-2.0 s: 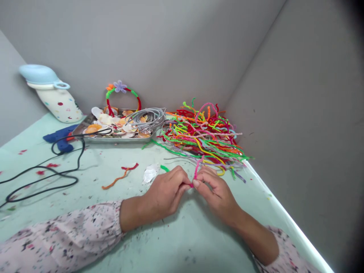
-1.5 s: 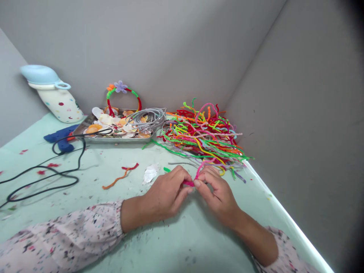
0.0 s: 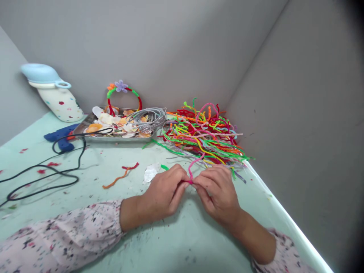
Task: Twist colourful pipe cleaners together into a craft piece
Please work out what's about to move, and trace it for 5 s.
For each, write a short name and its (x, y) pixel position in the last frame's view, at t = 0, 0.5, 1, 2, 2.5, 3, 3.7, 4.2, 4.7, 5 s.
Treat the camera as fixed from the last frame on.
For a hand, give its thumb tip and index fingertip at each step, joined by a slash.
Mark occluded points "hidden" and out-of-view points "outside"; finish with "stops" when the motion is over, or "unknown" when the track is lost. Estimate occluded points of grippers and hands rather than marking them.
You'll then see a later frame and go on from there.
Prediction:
pink and green pipe cleaner piece on a thin wire band: (191, 180) (191, 180) (191, 182) (190, 182) (191, 184) (190, 181) (185, 171) (185, 172) (192, 182) (191, 182)
left hand: (186, 186)/(190, 185) (186, 185)/(189, 185) (186, 185)/(190, 186) (187, 184)/(189, 186) (186, 185)/(190, 187) (186, 179)/(189, 180) (178, 166)/(180, 168) (177, 167)/(182, 166) (187, 180)/(191, 183) (188, 181)/(191, 183)
right hand: (197, 184)/(193, 182) (197, 184)/(192, 181) (197, 182)/(193, 183) (194, 182)/(193, 186) (194, 182)/(194, 190) (196, 178)/(192, 174) (197, 186)/(197, 179) (188, 188)/(182, 175) (198, 180)/(194, 180) (196, 181)/(193, 180)

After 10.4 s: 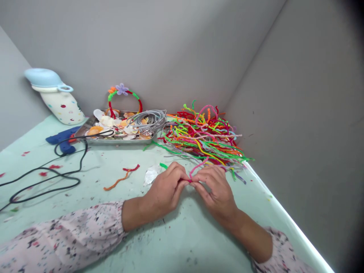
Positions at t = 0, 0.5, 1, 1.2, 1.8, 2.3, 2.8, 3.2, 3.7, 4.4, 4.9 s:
pink and green pipe cleaner piece on a thin wire band: (191, 179) (191, 178) (190, 180) (190, 181) (190, 182) (190, 181) (189, 178) (189, 173) (183, 169) (193, 182) (193, 183)
left hand: (186, 181)/(188, 183) (186, 181)/(189, 183) (186, 181)/(189, 183) (186, 181)/(189, 183) (187, 183)/(190, 184) (186, 182)/(189, 184) (183, 175)/(186, 175) (182, 171)/(187, 168) (175, 164)/(180, 164) (187, 180)/(191, 180) (187, 180)/(191, 182)
right hand: (192, 181)/(193, 182) (193, 181)/(193, 180) (193, 182)/(193, 181) (194, 182)/(193, 181) (195, 181)/(193, 185) (194, 181)/(192, 184) (201, 178)/(199, 174) (190, 182)/(190, 174) (195, 191)/(193, 188) (199, 178)/(199, 179) (197, 180)/(196, 179)

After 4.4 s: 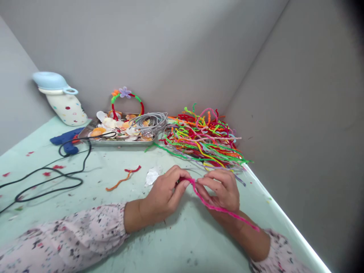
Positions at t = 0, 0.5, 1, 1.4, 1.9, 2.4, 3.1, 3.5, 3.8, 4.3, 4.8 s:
left hand: (187, 183)/(191, 183) (187, 183)/(191, 185) (188, 185)/(192, 186) (188, 185)/(192, 185) (188, 185)/(192, 186) (189, 186)/(192, 186) (189, 186)/(192, 185) (189, 185)/(189, 187) (190, 189)/(190, 192) (185, 182)/(186, 183) (185, 185)/(189, 187)
right hand: (199, 181)/(200, 182) (197, 183)/(196, 182) (197, 186)/(196, 184) (196, 185)/(195, 184) (197, 183)/(195, 185) (198, 181)/(195, 185) (197, 179)/(198, 187) (196, 182)/(195, 188) (195, 182)/(196, 190) (195, 185)/(196, 182) (196, 186)/(192, 185)

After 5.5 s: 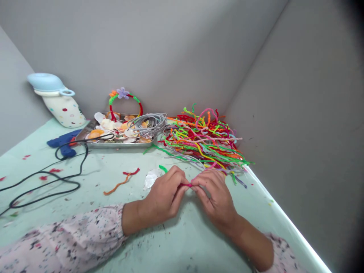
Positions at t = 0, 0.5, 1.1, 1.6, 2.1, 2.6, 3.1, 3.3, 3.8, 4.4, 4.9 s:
left hand: (186, 187)/(189, 188) (186, 186)/(189, 187) (186, 187)/(189, 189) (186, 187)/(190, 189) (185, 182)/(188, 183) (183, 178)/(185, 180) (183, 178)/(185, 180) (182, 176)/(184, 177) (183, 178)/(185, 182) stops
right hand: (195, 185)/(191, 185) (195, 184)/(191, 184) (195, 186)/(192, 187) (195, 186)/(193, 186) (198, 182)/(194, 177) (198, 184)/(195, 180) (189, 192)/(189, 182) (190, 192)/(188, 180) (195, 185)/(192, 188) (203, 179)/(198, 175) (199, 184)/(195, 182)

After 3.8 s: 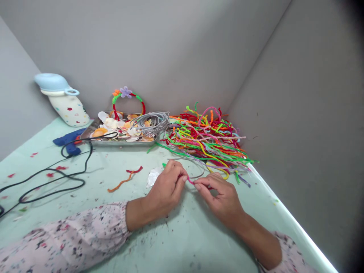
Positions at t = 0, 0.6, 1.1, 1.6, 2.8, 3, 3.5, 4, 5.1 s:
left hand: (186, 176)/(188, 180) (186, 176)/(189, 181) (187, 178)/(189, 181) (190, 184)/(192, 187) (189, 183)/(191, 187) (190, 184)/(192, 187) (190, 184)/(191, 187) (191, 183)/(192, 186) (189, 186)/(191, 185)
right hand: (198, 184)/(195, 186) (206, 177)/(201, 174) (202, 183)/(198, 181) (200, 185)/(197, 184) (197, 185)/(196, 184) (195, 186)/(195, 187) (198, 183)/(196, 186) stops

